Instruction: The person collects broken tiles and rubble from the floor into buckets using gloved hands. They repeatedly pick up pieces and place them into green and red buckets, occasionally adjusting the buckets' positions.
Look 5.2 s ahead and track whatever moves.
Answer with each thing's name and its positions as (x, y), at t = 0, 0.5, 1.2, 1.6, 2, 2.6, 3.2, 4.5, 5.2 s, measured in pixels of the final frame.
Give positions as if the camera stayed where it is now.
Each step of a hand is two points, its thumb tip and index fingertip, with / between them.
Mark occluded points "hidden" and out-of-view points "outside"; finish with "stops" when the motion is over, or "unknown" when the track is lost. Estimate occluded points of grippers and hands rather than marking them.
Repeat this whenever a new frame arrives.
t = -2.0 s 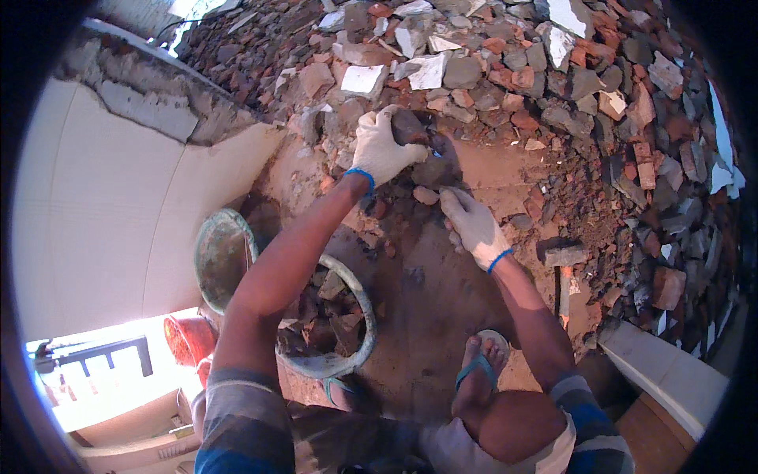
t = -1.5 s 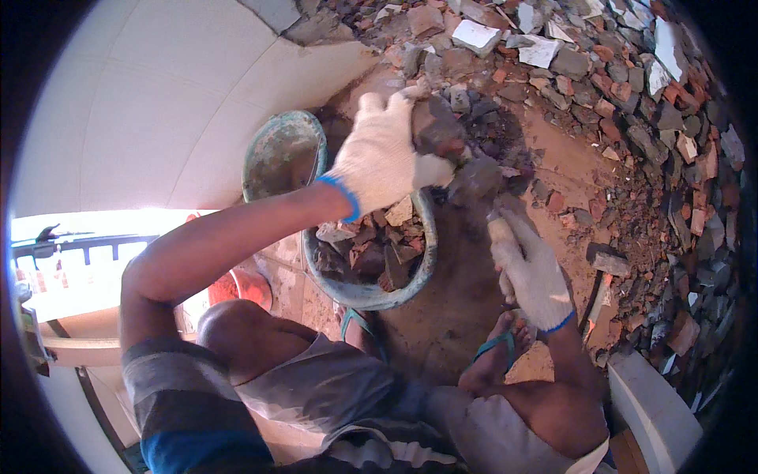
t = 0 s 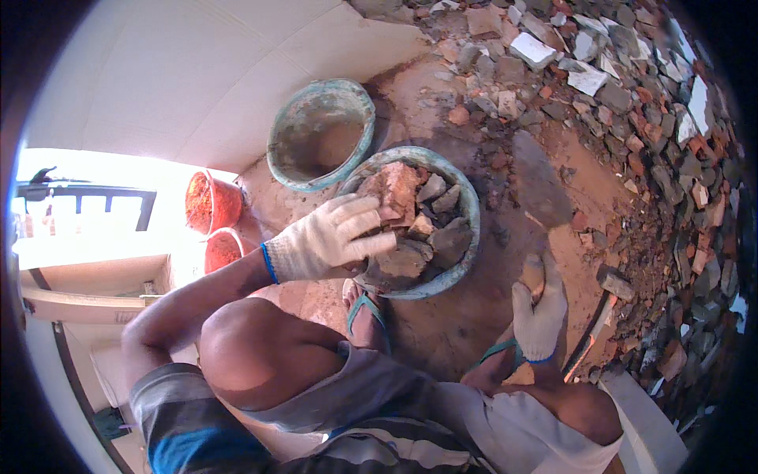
green bucket: (412, 225) (412, 225) (412, 225) (412, 225) (422, 225) (392, 217) (329, 168) stops
green bucket: (321, 135) (321, 135) (477, 57) (566, 270) (548, 266) (561, 266) (479, 253) (348, 126) (389, 99)
wooden-handled trowel: (540, 219) (508, 207) (619, 225) (657, 274) (644, 268) (629, 256) (554, 192) (455, 96) (453, 206)
left hand: (351, 267)/(392, 236) (315, 209)/(318, 209) (400, 68)/(405, 90) (549, 241)/(531, 238) (413, 163)/(404, 149) (344, 183)/(342, 184) (218, 164)/(216, 155) (267, 108)/(268, 118) (361, 68)/(348, 71)
right hand: (518, 282)/(543, 248) (508, 261)/(523, 233) (607, 248)/(592, 247) (641, 291)/(629, 288) (620, 292)/(628, 286) (609, 295)/(612, 284) (540, 275)/(552, 247) (450, 114)/(447, 123) (471, 238)/(461, 245)

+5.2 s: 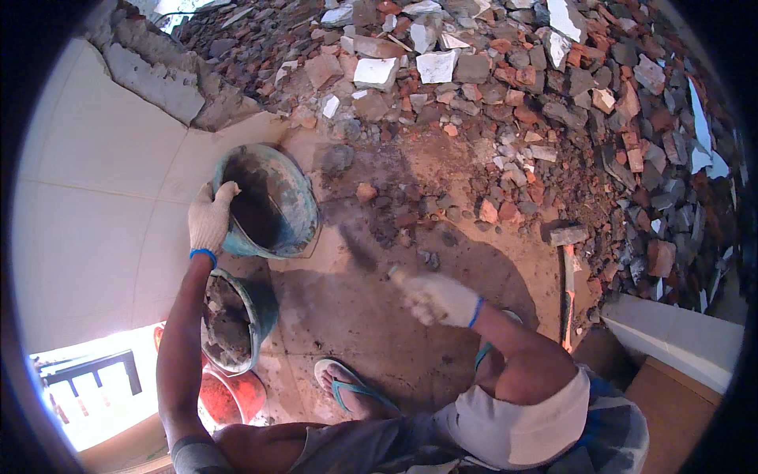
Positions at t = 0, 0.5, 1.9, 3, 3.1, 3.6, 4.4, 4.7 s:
wooden-handled trowel: (373, 261) (486, 195) (374, 161) (419, 192) (368, 214) (391, 200) (381, 145) (414, 163)
right hand: (404, 280)/(400, 290) (511, 220)/(493, 223) (390, 170)/(387, 183) (423, 215)/(414, 222) (388, 234)/(383, 242) (399, 222)/(395, 229) (384, 154)/(381, 164) (427, 182)/(415, 187)

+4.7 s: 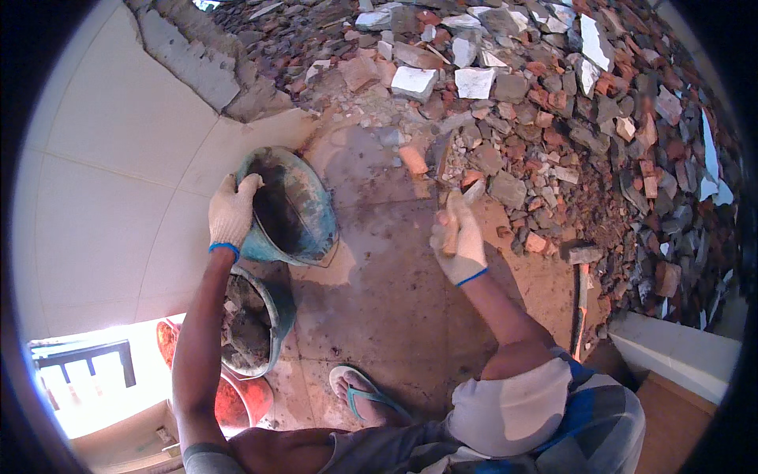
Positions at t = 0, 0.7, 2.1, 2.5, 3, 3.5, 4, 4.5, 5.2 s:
green bucket: (287, 206) (284, 205) (364, 199) (379, 203) (370, 193) (350, 186) (348, 183) (347, 185) (333, 158)
wooden-handled trowel: (448, 175) (436, 193) (378, 210) (542, 294) (442, 210) (581, 196) (513, 194) (444, 176) (405, 159)
left hand: (256, 177)/(245, 187) (251, 173)/(244, 180) (357, 154)/(339, 162) (365, 174)/(345, 183) (358, 152)/(340, 160) (338, 128)/(326, 136) (337, 122)/(327, 132) (334, 125)/(321, 132) (328, 99)/(310, 100)
right hand: (460, 195)/(447, 199) (466, 215)/(452, 226) (417, 249)/(417, 222) (533, 327)/(541, 313) (450, 247)/(452, 229) (570, 222)/(583, 213) (514, 219)/(523, 208) (460, 230)/(462, 208) (420, 186)/(425, 171)

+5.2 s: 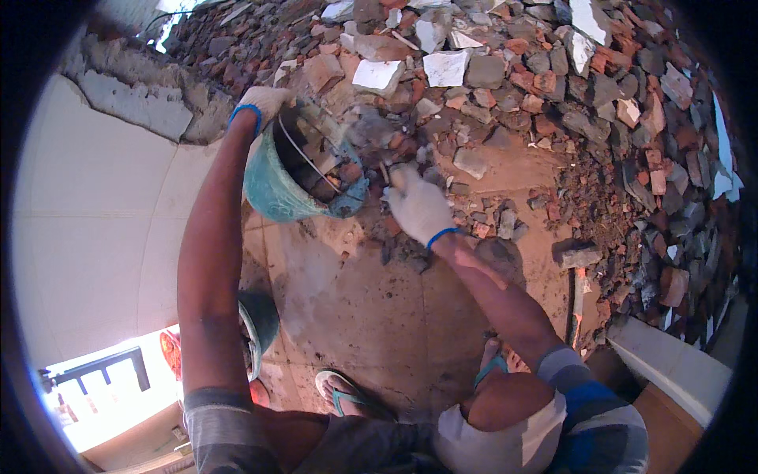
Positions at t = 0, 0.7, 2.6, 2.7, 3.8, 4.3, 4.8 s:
green bucket: (303, 164) (321, 203) (320, 182) (319, 183) (320, 179) stops
wooden-handled trowel: (381, 156) (560, 197) (533, 178) (551, 182) (543, 227) stops
flat gray concrete slab: hidden hidden (582, 129) (582, 129) (580, 122) (579, 156) (548, 191)
left hand: (291, 104)/(275, 107) (310, 203)/(256, 159) (293, 143)/(271, 120) (293, 143)/(272, 121) (294, 139)/(271, 117) stops
right hand: (392, 189)/(399, 171) (554, 220)/(561, 210) (526, 216)/(536, 196) (536, 216)/(547, 199) (584, 130)/(570, 133) (579, 163)/(572, 172) (557, 204)/(546, 208)

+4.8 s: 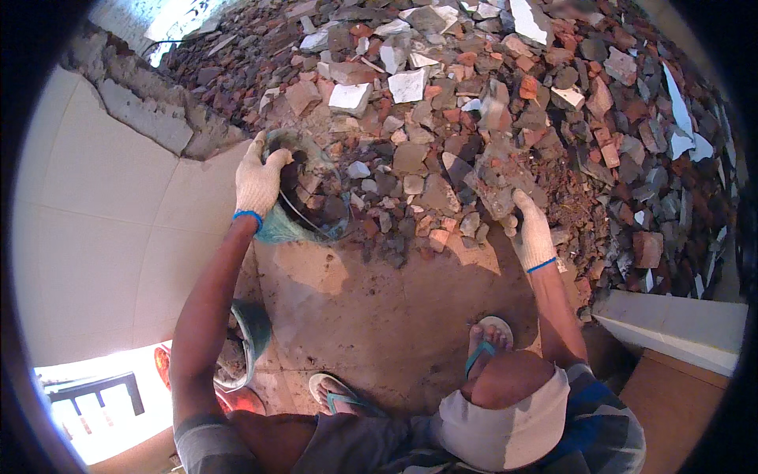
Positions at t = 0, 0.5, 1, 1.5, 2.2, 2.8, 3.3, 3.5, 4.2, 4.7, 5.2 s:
wooden-handled trowel: (459, 175) (459, 175) (459, 175) (459, 175) (459, 175) (459, 175) (459, 175) (459, 175) (459, 175) (475, 202) (530, 196)
orange-handled hammer: (562, 251) (562, 251) (553, 270) (589, 228) (450, 201) (645, 104) (450, 221) (490, 253) (537, 305) stops
flat gray concrete slab: (505, 178) (429, 186) (429, 186) (429, 186) (429, 186) (429, 186) hidden hidden hidden hidden hidden
left hand: (284, 152)/(260, 135) (282, 155)/(262, 138) (282, 157)/(260, 137) (284, 156)/(261, 138) (288, 160)/(262, 138) (283, 152)/(263, 136) (286, 156)/(262, 136) (286, 156)/(262, 136) (282, 163)/(240, 149) (287, 167)/(256, 148) (286, 172)/(256, 150)
right hand: (517, 190)/(508, 196) (528, 242)/(543, 227) (541, 289)/(546, 292) (564, 250)/(563, 255) (470, 218)/(478, 204) (585, 132)/(570, 113) (465, 246)/(474, 251) (499, 283)/(506, 285) (524, 226)/(534, 210) (488, 231)/(496, 233) (524, 237)/(537, 223)

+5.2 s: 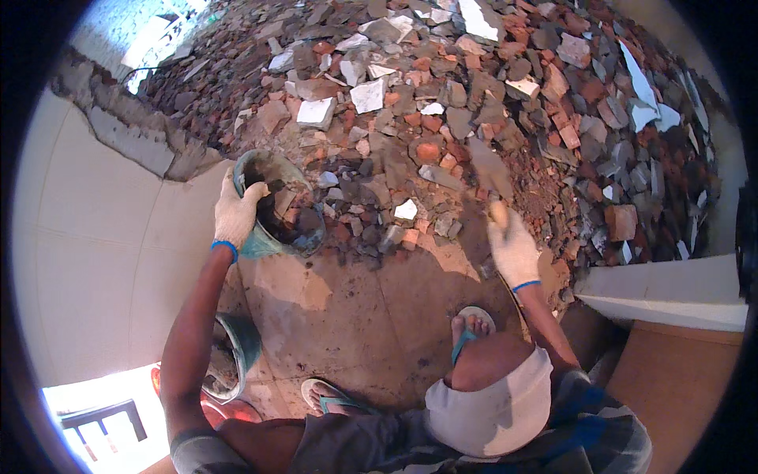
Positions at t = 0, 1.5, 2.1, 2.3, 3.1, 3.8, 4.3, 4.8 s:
green bucket: (277, 205) (277, 215) (275, 217) (274, 215) (272, 221) (274, 223) (237, 233) (232, 255)
wooden-handled trowel: (493, 186) (468, 215) (407, 207) (383, 215) (482, 236) (323, 232) (458, 193) (451, 196)
white tile shard: (406, 210) (406, 210) (406, 210) (359, 219) hidden hidden hidden hidden
left hand: (261, 186)/(233, 168) (262, 193)/(241, 166) (267, 180)/(245, 163) (268, 175)/(244, 166) (258, 175)/(248, 175) (266, 180)/(253, 175) (199, 223)/(199, 224) (251, 206)/(234, 184)
right hand: (492, 226)/(505, 211) (477, 246)/(485, 234) (418, 230)/(422, 219) (397, 243)/(400, 226) (482, 272)/(496, 254) (343, 270)/(345, 236) (461, 241)/(474, 223) (464, 225)/(464, 219)

